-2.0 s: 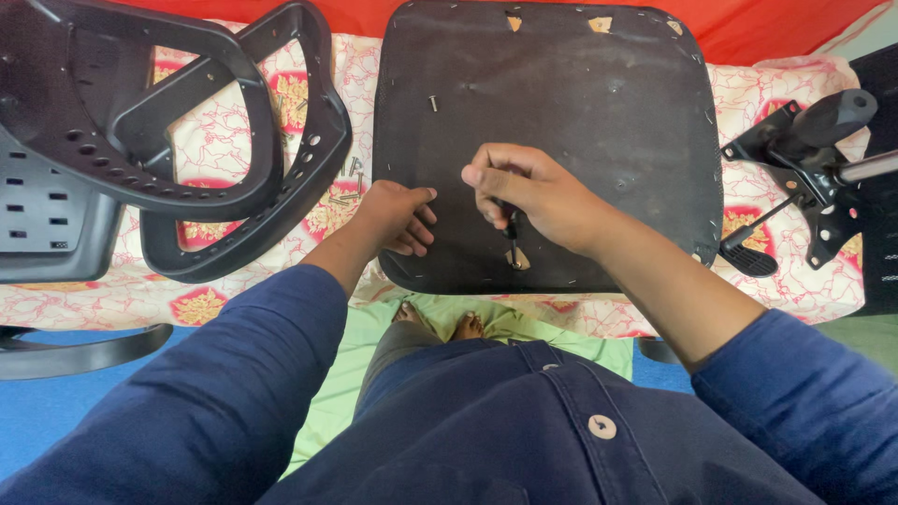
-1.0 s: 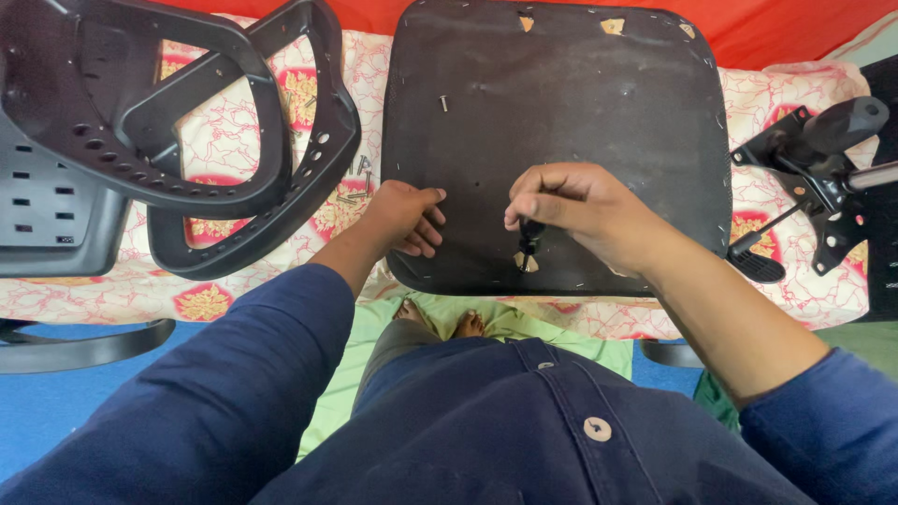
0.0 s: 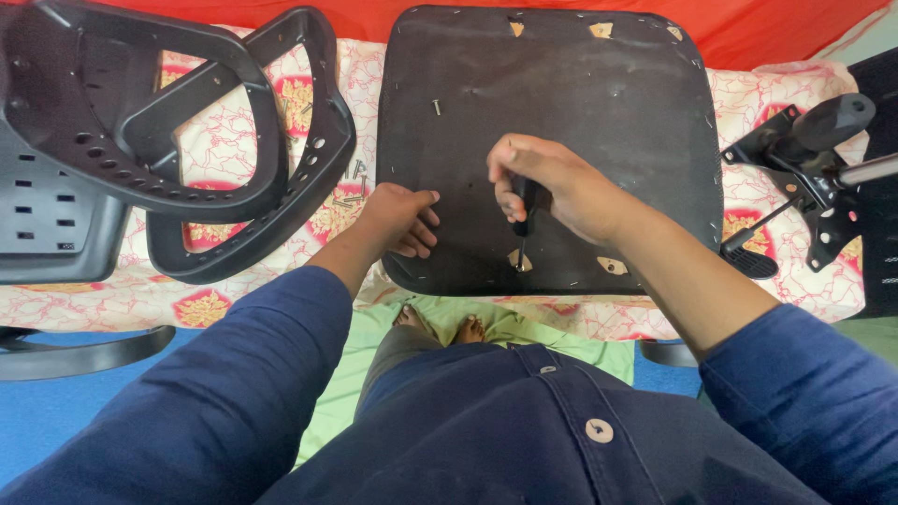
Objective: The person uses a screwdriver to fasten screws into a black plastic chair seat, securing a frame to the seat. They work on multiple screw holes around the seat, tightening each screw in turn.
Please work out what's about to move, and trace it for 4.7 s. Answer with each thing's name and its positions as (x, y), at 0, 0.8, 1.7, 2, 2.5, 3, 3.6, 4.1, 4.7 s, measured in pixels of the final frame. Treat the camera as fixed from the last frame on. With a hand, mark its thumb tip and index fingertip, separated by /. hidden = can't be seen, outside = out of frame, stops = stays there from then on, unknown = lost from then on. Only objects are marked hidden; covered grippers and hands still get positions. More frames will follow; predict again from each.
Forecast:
black-handled screwdriver: (522, 219) (531, 222) (522, 212) (527, 232) (514, 250) (513, 230) (505, 235) (500, 235) (520, 233)
right hand: (504, 153)/(498, 181) (532, 172)/(503, 204) (533, 155)/(501, 186) (514, 198)/(530, 193) (484, 235)/(484, 237) (503, 191)/(488, 230) (487, 205)/(472, 238) (470, 227)/(477, 213) (483, 210)/(513, 204)

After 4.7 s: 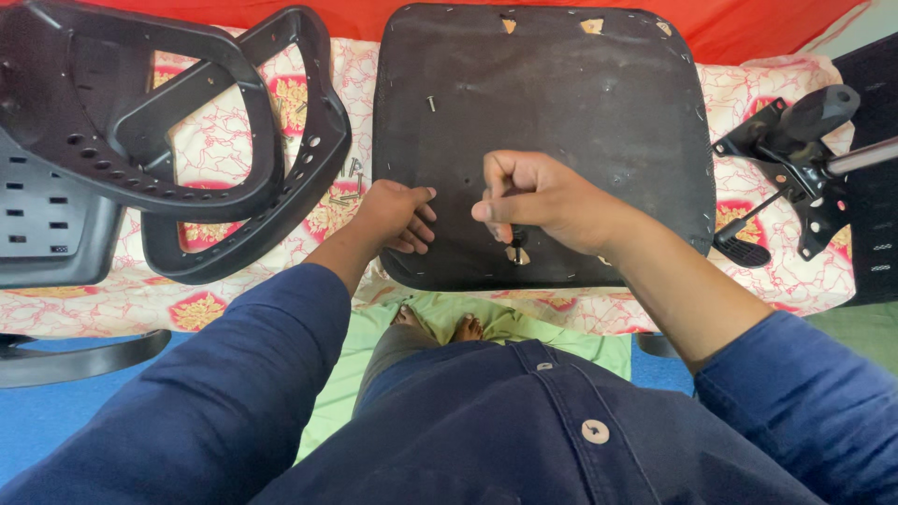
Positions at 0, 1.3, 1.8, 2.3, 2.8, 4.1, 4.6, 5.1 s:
black-handled screwdriver: (514, 229) (517, 228) (514, 217) (512, 218) (519, 214) (513, 218) (536, 228) (536, 204)
right hand: (477, 206)/(507, 200) (484, 191)/(493, 198) (476, 190)/(498, 182) (493, 172)/(488, 189) (514, 169)/(482, 192) (507, 173)/(483, 209) (517, 228)/(530, 218) (559, 162)/(541, 176)

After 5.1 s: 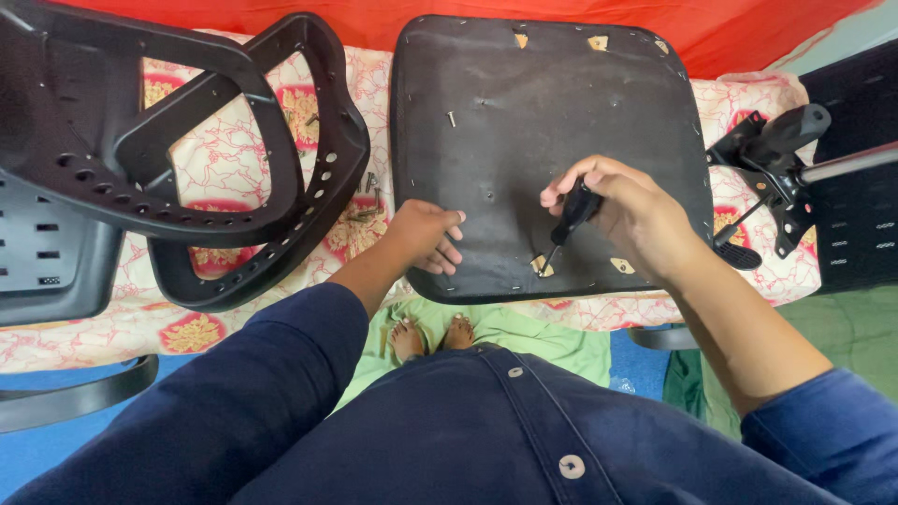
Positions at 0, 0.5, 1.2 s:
right hand: (593, 180)/(575, 193) (581, 196)/(548, 208) (585, 197)/(554, 205)

